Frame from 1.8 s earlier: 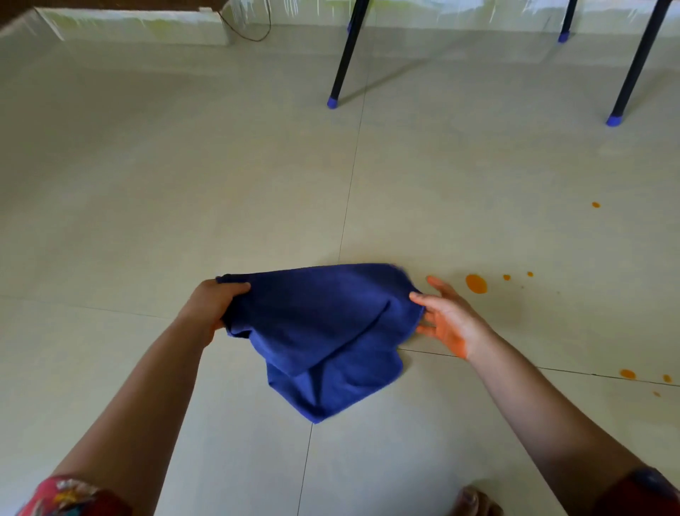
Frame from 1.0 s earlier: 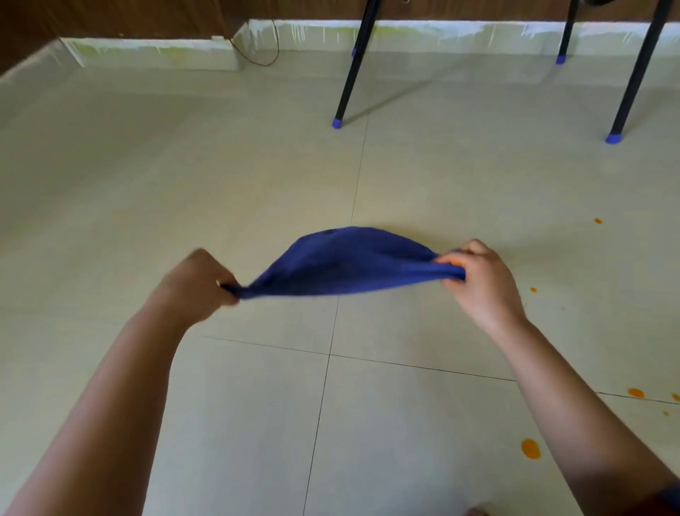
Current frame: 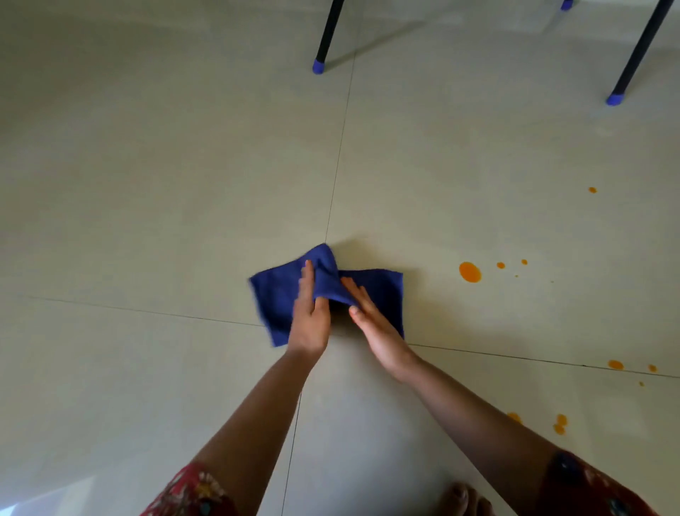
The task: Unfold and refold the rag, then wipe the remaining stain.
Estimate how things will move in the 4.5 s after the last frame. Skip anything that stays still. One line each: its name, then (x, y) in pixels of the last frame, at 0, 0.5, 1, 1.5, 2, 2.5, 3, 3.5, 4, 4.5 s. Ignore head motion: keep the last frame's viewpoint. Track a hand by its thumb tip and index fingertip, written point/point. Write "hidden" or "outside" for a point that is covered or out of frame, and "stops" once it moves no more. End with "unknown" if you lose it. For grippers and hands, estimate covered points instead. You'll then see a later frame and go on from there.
blue rag: (327, 287) (424, 306) (440, 339) (443, 312) (469, 335) (492, 291) (536, 303) (511, 317) (524, 245) (531, 199)
left hand: (321, 289)/(315, 264) (395, 311)/(384, 272) (422, 315)/(423, 310) (394, 293)/(392, 281) (405, 287)/(412, 270) (404, 284)/(409, 257) (402, 282)/(409, 254) (403, 283)/(409, 255) (403, 284)/(409, 255) (400, 285)/(412, 261)
right hand: (346, 302)/(342, 278) (441, 296)/(420, 289) (479, 329)/(486, 300) (461, 286)/(459, 270) (448, 356)/(449, 310) (471, 291)/(475, 267) (512, 296)/(523, 273) (494, 326)/(484, 296) (504, 248)/(504, 223) (516, 188)/(525, 172)

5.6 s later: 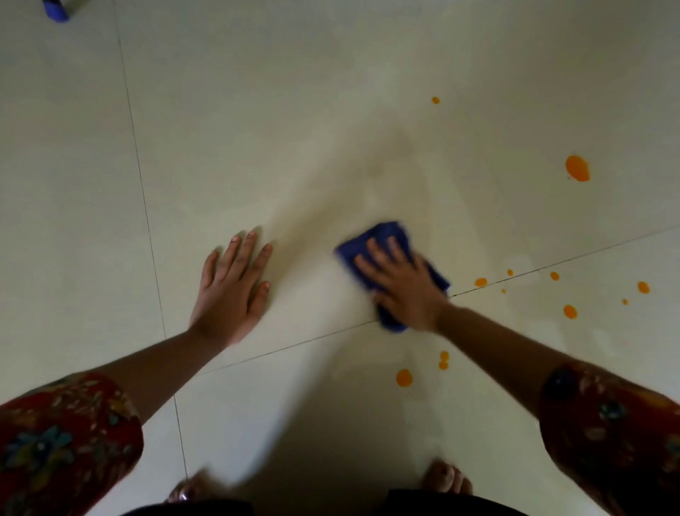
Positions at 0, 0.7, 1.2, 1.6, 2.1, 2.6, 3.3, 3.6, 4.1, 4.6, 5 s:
blue rag: (390, 272) (448, 344) (442, 351) (447, 322) (470, 280) (431, 294) (461, 380) (461, 339) (525, 310) (562, 326) (544, 313)
left hand: (263, 284)/(266, 247) (328, 376)/(339, 317) (326, 376)/(337, 318) (326, 377)/(337, 318) (327, 378)/(337, 319) (326, 377)/(337, 319) (319, 366)/(328, 331) (362, 328)/(376, 283) (489, 268)/(498, 233) (505, 269)/(499, 238) (499, 251)/(491, 226)
right hand: (370, 290)/(359, 252) (425, 361)/(417, 319) (417, 371)/(405, 331) (421, 341)/(413, 299) (442, 281)/(444, 251) (404, 306)/(402, 271) (463, 374)/(445, 338) (425, 345)/(430, 302) (507, 319)/(498, 282) (546, 341)/(535, 307) (526, 320)/(517, 287)

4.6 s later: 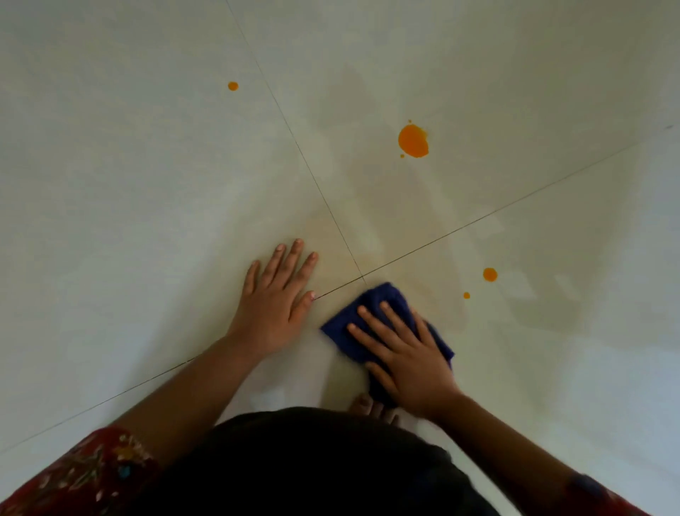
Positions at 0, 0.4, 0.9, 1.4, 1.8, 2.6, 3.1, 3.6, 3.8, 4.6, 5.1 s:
blue rag: (387, 340) (367, 328) (432, 342) (460, 343) (467, 331) (397, 236) (348, 214) (312, 115) (256, 80) (344, 144) (454, 151)
left hand: (310, 290)/(311, 250) (299, 271)/(299, 238) (334, 275)/(334, 239) (342, 283)/(343, 245) (342, 283)/(342, 244) (301, 196)/(295, 167) (235, 167)/(218, 136) (208, 164)/(186, 144) (207, 167)/(182, 143) (233, 159)/(221, 135) (300, 200)/(292, 157)
right hand: (369, 360)/(358, 323) (346, 340)/(337, 302) (407, 350)/(408, 311) (432, 346)/(438, 308) (438, 336)/(446, 297) (376, 243)/(375, 209) (333, 230)/(316, 200) (294, 129)/(283, 100) (231, 88)/(224, 56) (321, 155)/(318, 119) (432, 141)/(448, 114)

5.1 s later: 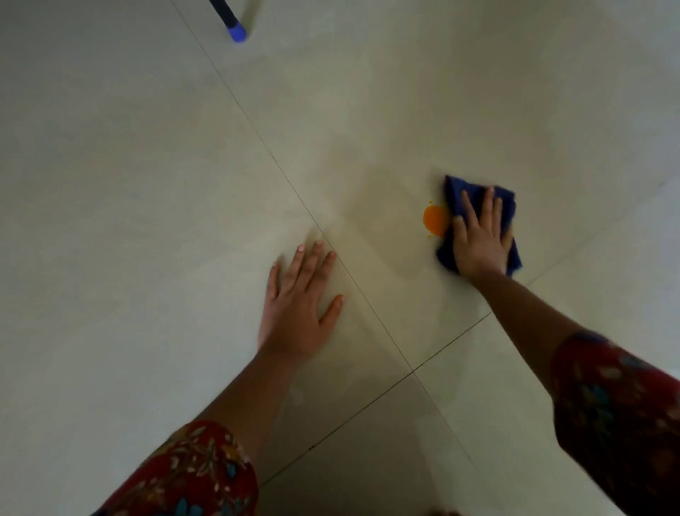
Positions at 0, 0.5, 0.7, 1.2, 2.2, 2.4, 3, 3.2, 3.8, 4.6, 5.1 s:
blue rag: (479, 226) (468, 212) (385, 294) (434, 319) (505, 227) (551, 191) (469, 166) (355, 179) (405, 264) (517, 272) (385, 254)
left hand: (336, 294)/(322, 250) (333, 291)/(323, 248) (334, 294)/(322, 250) (336, 295)/(328, 253) (372, 227)/(367, 191) (371, 227)/(365, 190) (353, 215)/(346, 187) (319, 219)/(303, 184) (377, 360)/(342, 273) (368, 373)/(349, 293) (228, 449)/(202, 365)
right hand: (457, 218)/(467, 191) (438, 206)/(447, 180) (370, 312)/(353, 277) (419, 337)/(401, 303) (483, 225)/(487, 198) (531, 178)/(545, 158) (445, 156)/(452, 133) (338, 191)/(326, 165) (390, 283)/(371, 256) (485, 265)/(497, 237) (351, 260)/(354, 225)

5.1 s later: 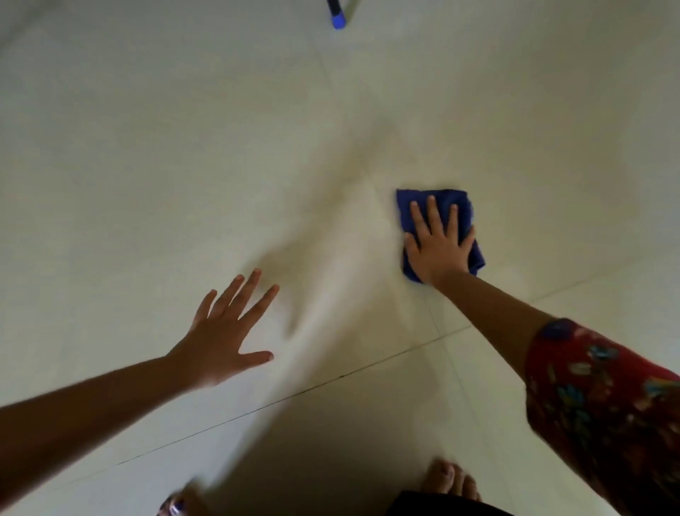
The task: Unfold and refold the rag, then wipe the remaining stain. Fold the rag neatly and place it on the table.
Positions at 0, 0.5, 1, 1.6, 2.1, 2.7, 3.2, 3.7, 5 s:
blue rag: (438, 234) (346, 184) (343, 265) (343, 325) (387, 276) (163, 284) (143, 187) hidden hidden
left hand: (279, 355)/(272, 284) (180, 330)/(157, 283) (159, 353)/(140, 311) (186, 377)/(180, 331) (204, 357)/(196, 317) (73, 294)/(93, 279) outside/(10, 93) unknown
right hand: (407, 233)/(415, 204) (316, 192)/(320, 163) (322, 285)/(306, 252) (331, 348)/(304, 325) (361, 283)/(356, 251) (171, 244)/(155, 267) (178, 60)/(120, 124) unknown

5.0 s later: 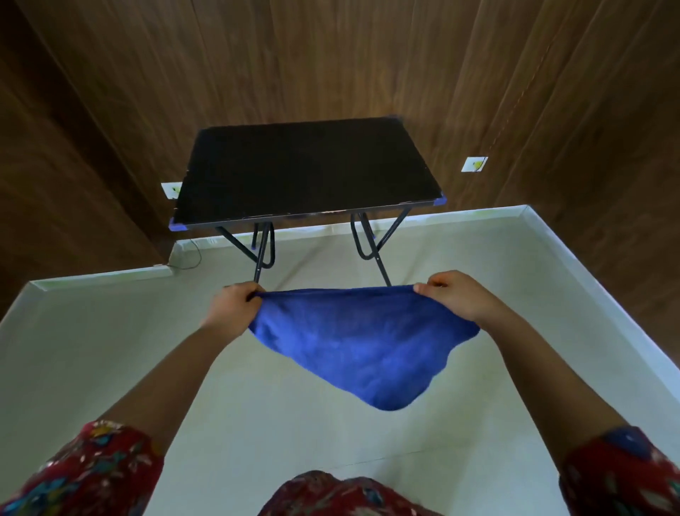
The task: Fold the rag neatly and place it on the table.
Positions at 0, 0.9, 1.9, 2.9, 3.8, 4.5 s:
blue rag: (367, 335) (282, 291) (314, 198) (290, 161) (280, 150) (281, 189)
left hand: (259, 300)/(268, 305) (273, 222)/(262, 229) (262, 162)/(276, 156) (237, 131)/(262, 145) (253, 141)/(247, 123) (267, 160)/(261, 154)
right hand: (413, 284)/(429, 306) (305, 238)/(296, 232) (337, 185)/(352, 176) (335, 127)/(318, 136) (309, 134)/(309, 118) (305, 170)/(313, 177)

